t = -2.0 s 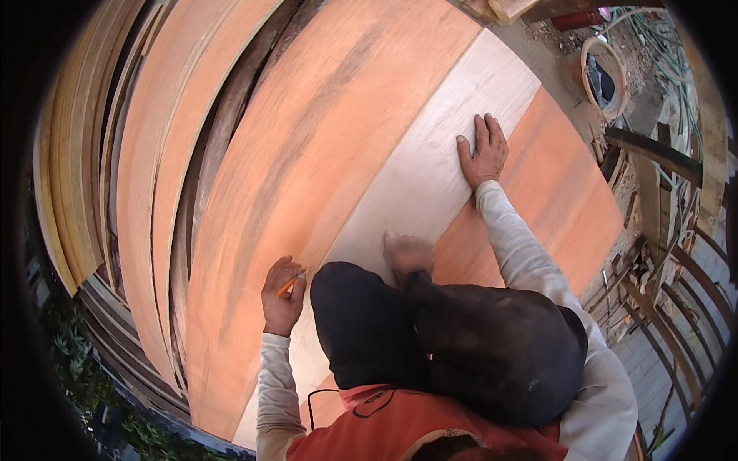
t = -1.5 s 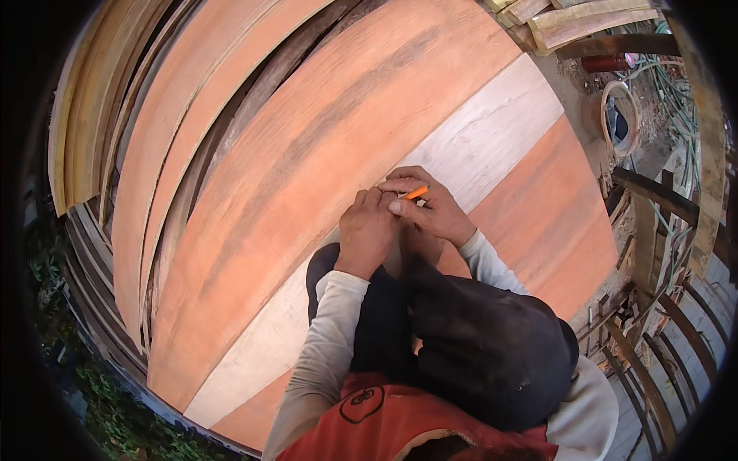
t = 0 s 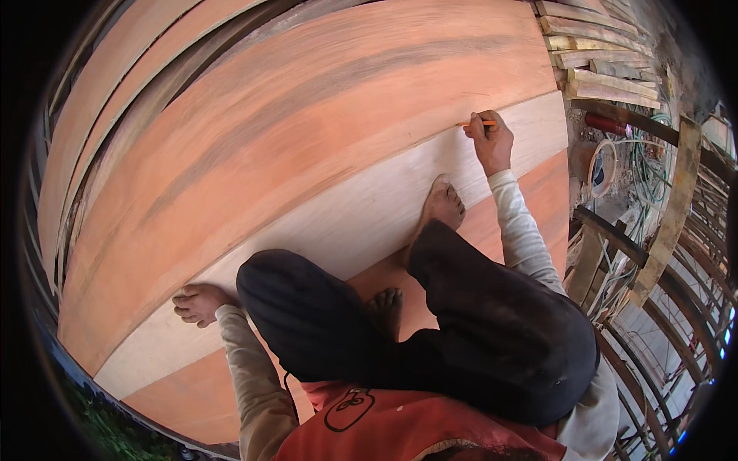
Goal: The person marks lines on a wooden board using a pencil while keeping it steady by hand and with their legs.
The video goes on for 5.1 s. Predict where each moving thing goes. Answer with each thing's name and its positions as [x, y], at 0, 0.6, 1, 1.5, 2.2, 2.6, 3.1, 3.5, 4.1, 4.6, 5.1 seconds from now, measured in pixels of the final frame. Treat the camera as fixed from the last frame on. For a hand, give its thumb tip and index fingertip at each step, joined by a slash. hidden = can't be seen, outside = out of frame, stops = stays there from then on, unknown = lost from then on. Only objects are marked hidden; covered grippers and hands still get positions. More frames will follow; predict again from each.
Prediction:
orange pencil: [481, 123] [396, 181] [383, 181] [352, 201] [281, 236] [243, 246] [399, 155] [496, 193] [474, 196] [480, 175] [486, 151]
long pale plywood strip: [346, 225] [346, 225] [346, 225] [346, 225] [346, 225] [346, 225] [346, 225] [346, 225] [346, 225] [277, 229] [224, 280]
right hand: [470, 116]/[470, 124] [390, 189]/[385, 174] [372, 190]/[361, 174] [353, 204]/[335, 200] [287, 240]/[264, 239] [245, 256]/[235, 251] [374, 160]/[379, 157] [484, 196]/[481, 195] [464, 192]/[454, 197] [443, 195]/[433, 200] [467, 165]/[455, 170]

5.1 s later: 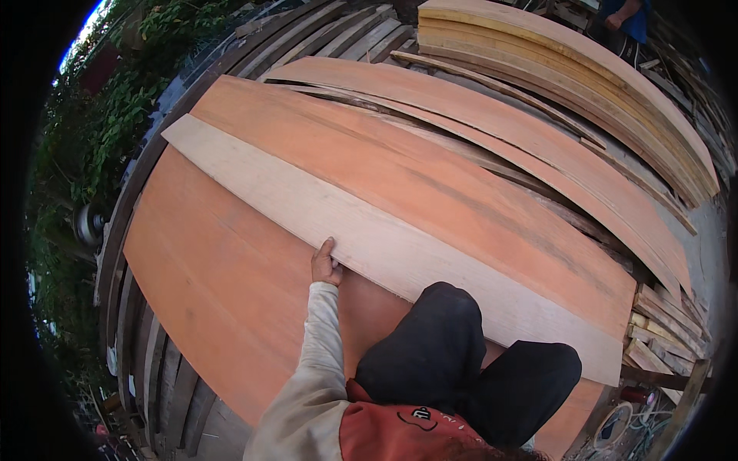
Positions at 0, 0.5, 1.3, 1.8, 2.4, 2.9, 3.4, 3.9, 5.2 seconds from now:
orange pencil: [563, 340] [578, 323] [597, 299] [588, 274] [613, 276] hidden hidden hidden hidden
long pale plywood strip: [386, 248] [408, 179] [596, 291] stops
left hand: [329, 238]/[331, 240] [352, 176]/[354, 177] [371, 273]/[361, 259] [383, 319]/[380, 301] [377, 316]/[378, 296] [382, 314]/[382, 295] [381, 313]/[380, 296] [396, 321]/[388, 302] [423, 312]/[400, 268]
right hand: [546, 344]/[536, 345] [586, 307]/[578, 309] [598, 290]/[595, 291] [598, 275]/[596, 269] [616, 306]/[617, 287] unknown

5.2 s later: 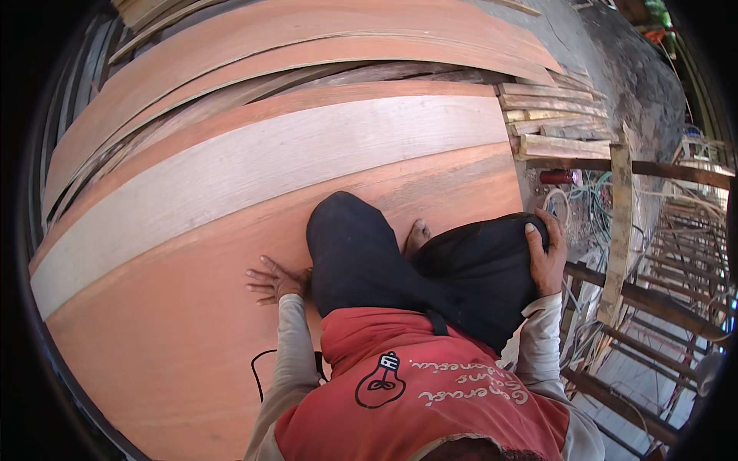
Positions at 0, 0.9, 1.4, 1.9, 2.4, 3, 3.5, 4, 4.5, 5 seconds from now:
left hand: [309, 270]/[258, 257] [443, 203]/[425, 183] [466, 168]/[445, 158] [504, 116]/[492, 117] [534, 55]/[521, 54] [474, 65]/[459, 65] [514, 48]/[505, 50] [567, 126]/[557, 126] [544, 157]/[533, 154] [564, 216]/[559, 213]
right hand: [530, 228]/[538, 212] [498, 284]/[499, 271] [543, 318]/[528, 317] [686, 265]/[674, 262] [707, 227]/[693, 226] [607, 246]/[587, 250] [499, 333]/[474, 335] [459, 331]/[430, 327] [395, 349]/[373, 339] [396, 439]/[387, 431]

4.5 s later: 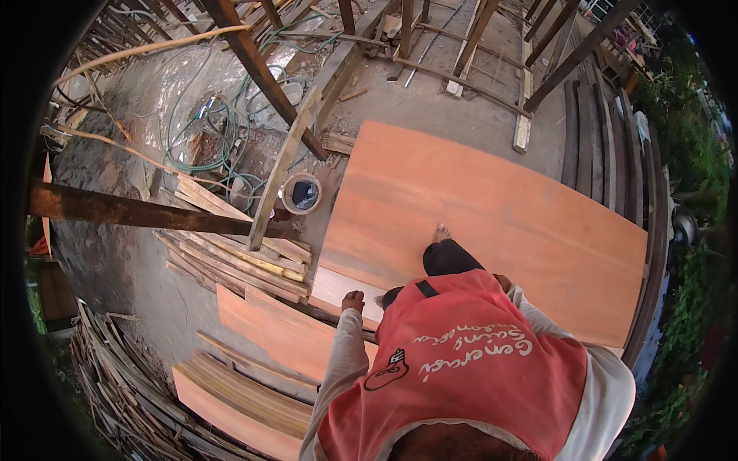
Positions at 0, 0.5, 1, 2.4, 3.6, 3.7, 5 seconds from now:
left hand: [362, 290]/[361, 290] [368, 259]/[367, 258] [381, 228]/[380, 229] [448, 79]/[445, 79] [415, 105]/[416, 111] [401, 98]/[402, 106] [347, 78]/[349, 88]
right hand: [484, 283]/[484, 283] [514, 230]/[512, 232] [492, 214]/[492, 216] [470, 142]/[467, 147] [365, 69]/[363, 72] [358, 67]/[356, 69] [329, 192]/[327, 200]

